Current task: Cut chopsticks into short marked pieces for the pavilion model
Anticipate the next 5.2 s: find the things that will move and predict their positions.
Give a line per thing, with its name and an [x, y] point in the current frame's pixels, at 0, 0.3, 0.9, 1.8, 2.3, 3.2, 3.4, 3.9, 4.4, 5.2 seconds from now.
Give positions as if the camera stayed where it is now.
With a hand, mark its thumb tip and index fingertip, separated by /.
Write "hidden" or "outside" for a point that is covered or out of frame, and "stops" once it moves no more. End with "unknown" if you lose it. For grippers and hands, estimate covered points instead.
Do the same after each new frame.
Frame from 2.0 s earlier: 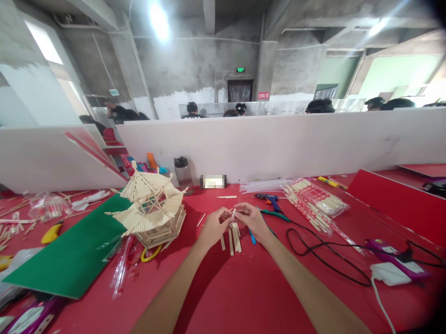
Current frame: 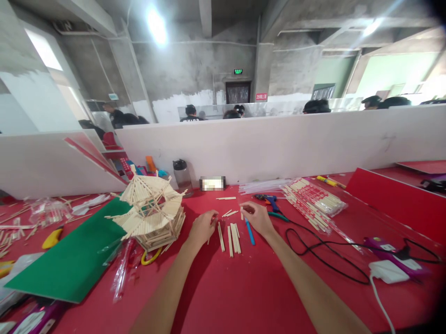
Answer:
left hand: [216, 220]/[219, 216] [225, 218]/[226, 214] [231, 217]/[228, 218] [235, 210]/[233, 211] [233, 213]/[233, 208] [233, 217]/[233, 210] [234, 218]/[234, 210] stops
right hand: [242, 211]/[240, 207] [242, 215]/[238, 214] [242, 216]/[239, 213] [238, 211]/[237, 208] [234, 209]/[233, 206] [232, 211]/[231, 211] stops

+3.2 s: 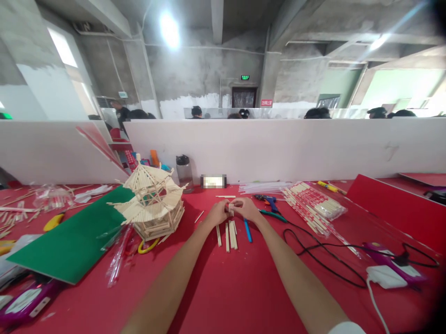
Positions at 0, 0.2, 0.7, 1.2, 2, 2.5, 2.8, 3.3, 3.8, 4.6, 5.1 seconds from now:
left hand: [231, 214]/[232, 207] [233, 215]/[233, 208] [233, 215]/[233, 208] [234, 215]/[233, 209] [235, 215]/[233, 207] [233, 215]/[234, 205] [225, 214]/[226, 211] [237, 234]/[236, 225] [238, 235]/[240, 226] [234, 242]/[243, 231] [237, 237]/[246, 232]

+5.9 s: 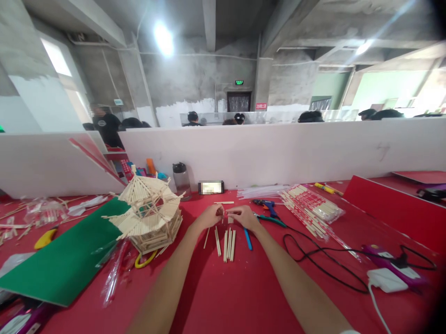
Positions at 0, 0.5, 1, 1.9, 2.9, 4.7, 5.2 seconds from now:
short wooden chopstick piece: [198, 224] [198, 224] [198, 224] [198, 224] [198, 224] hidden [213, 212]
left hand: [223, 217]/[223, 215] [229, 220]/[228, 211] [231, 221]/[231, 213] [234, 224]/[232, 215] [234, 224]/[232, 213] unknown

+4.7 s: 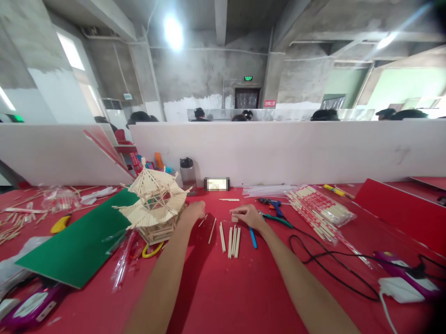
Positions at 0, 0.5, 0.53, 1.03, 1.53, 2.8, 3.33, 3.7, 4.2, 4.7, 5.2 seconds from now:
short wooden chopstick piece: hidden [220, 208] [221, 207] [230, 210] [215, 204] hidden hidden hidden hidden hidden hidden
right hand: [233, 215]/[231, 212] [233, 214]/[230, 212] [233, 214]/[230, 212] [234, 213]/[231, 210] [234, 213]/[232, 212] [234, 213]/[232, 212] [235, 210]/[234, 210] [238, 205]/[237, 203] [234, 211]/[234, 208] stops

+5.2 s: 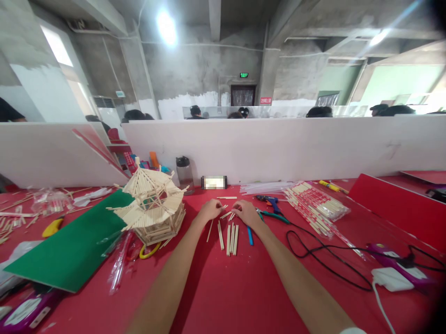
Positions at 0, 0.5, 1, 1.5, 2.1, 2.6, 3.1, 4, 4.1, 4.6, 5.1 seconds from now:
long wooden chopstick piece: [210, 231] [210, 231] [210, 231] [218, 207] [231, 200] [234, 200] [237, 199] [238, 205] stops
left hand: [225, 208]/[221, 211] [228, 210]/[228, 207] [212, 226]/[209, 221] [218, 208]/[217, 209] [232, 203]/[232, 198] [235, 202]/[236, 197] [235, 209]/[235, 198] [236, 220]/[233, 218] [236, 220]/[233, 218] [237, 221]/[232, 219] [236, 223]/[237, 213]
right hand: [232, 210]/[233, 208] [231, 204]/[230, 206] [232, 204]/[231, 199] [231, 205]/[232, 202] [233, 203]/[235, 198] [234, 201]/[236, 197] [236, 200]/[239, 195] [236, 209]/[238, 206] [236, 210]/[238, 206] [236, 212]/[235, 207] [238, 210]/[238, 205]

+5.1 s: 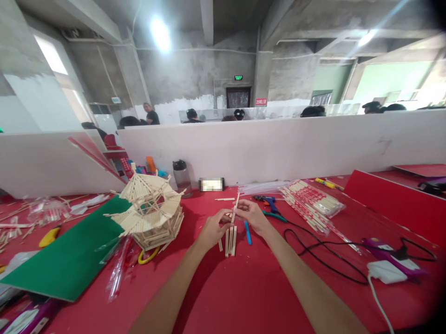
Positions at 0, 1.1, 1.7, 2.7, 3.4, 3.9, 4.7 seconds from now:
left hand: [233, 224]/[234, 214] [233, 222]/[231, 216] [231, 222]/[231, 221] [231, 221]/[229, 223] [234, 220]/[234, 223] stops
right hand: [234, 211]/[235, 206] [235, 209]/[236, 205] [233, 212]/[235, 208] [232, 212]/[234, 211] [230, 214]/[231, 215] stops

